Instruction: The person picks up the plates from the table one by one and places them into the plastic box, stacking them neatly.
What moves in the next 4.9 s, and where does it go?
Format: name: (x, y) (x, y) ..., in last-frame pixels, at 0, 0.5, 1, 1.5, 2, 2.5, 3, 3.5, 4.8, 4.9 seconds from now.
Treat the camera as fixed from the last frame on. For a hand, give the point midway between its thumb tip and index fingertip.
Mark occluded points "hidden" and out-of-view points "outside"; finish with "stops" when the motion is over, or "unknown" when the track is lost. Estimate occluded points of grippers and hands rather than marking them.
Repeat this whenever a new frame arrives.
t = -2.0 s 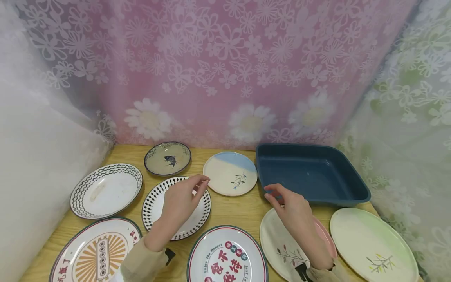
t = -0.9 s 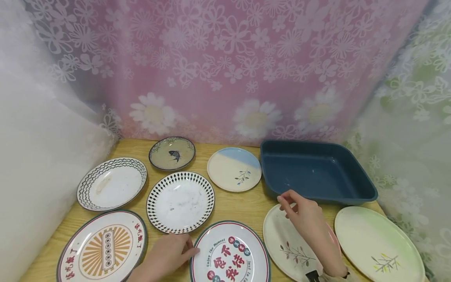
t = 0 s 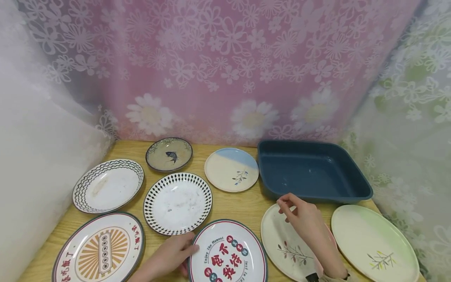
white plate with red characters and colored circles: (228, 259) (230, 247) (234, 212) (245, 202) (246, 202) (251, 191) (272, 165) (294, 151) (292, 173) (291, 173)
left hand: (204, 247) (204, 235) (208, 205) (219, 194) (221, 192) (225, 177) (237, 170) (260, 169) (273, 179) (274, 179)
right hand: (281, 201) (283, 199) (280, 196) (280, 195) (282, 197) (287, 188) (307, 168) (326, 157) (322, 171) (322, 172)

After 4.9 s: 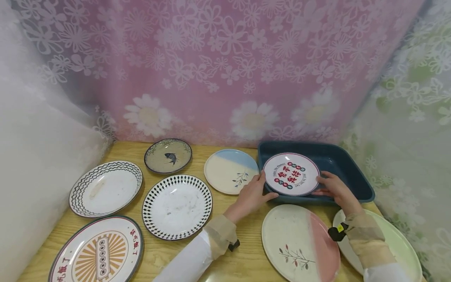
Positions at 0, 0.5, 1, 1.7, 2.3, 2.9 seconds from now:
left hand: (275, 181) (274, 181) (275, 181) (275, 181) (265, 177) (176, 157)
right hand: (323, 174) (319, 179) (318, 180) (321, 171) (308, 171) (294, 176)

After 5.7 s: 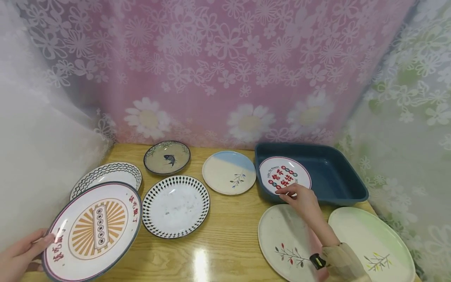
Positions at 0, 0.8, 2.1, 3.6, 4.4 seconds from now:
white plate with orange sunburst: hidden (190, 179) (232, 190) (288, 154) (295, 172)
right hand: (283, 194) (279, 186) (267, 181) (322, 156) (326, 171)

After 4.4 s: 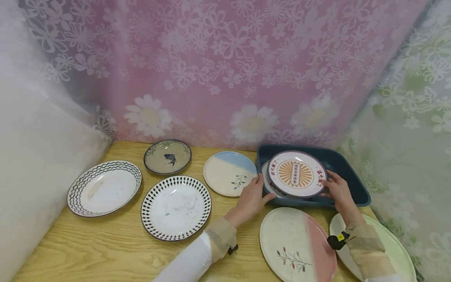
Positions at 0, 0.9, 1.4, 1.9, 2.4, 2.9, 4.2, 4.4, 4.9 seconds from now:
left hand: (273, 183) (272, 183) (273, 183) (272, 183) (255, 169) (163, 147) (91, 204) (90, 202) (89, 200)
right hand: (328, 174) (319, 182) (317, 184) (315, 177) (307, 184) (299, 199) stops

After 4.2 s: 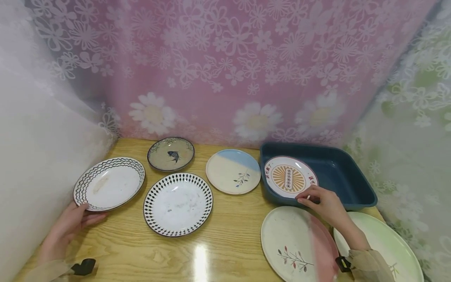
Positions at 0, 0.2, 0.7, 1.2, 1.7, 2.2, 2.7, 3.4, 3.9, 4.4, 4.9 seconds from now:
white plate with black wavy rim pattern: (110, 184) (109, 184) (110, 183) (112, 169) (153, 156) (197, 163) (228, 183) (236, 194) (247, 182) (277, 157) (304, 156)
left hand: (96, 199) (95, 198) (94, 195) (98, 183) (134, 165) (175, 166) (202, 177) (211, 187) (220, 174) (244, 168) (268, 173)
right hand: (302, 201) (302, 200) (302, 200) (302, 200) (302, 200) (286, 190) (269, 180) (270, 193) (282, 184) (311, 166) (336, 167)

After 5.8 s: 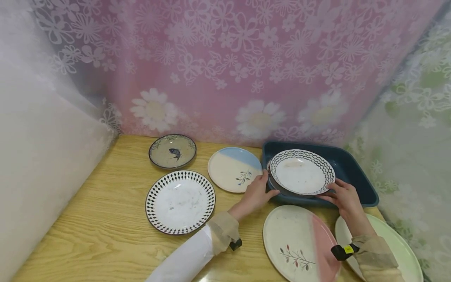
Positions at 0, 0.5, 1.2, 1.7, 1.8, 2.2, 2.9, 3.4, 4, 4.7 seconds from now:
right hand: (334, 180) (331, 179) (323, 187) (324, 186) (324, 185) (319, 184) (302, 192) (300, 197) stops

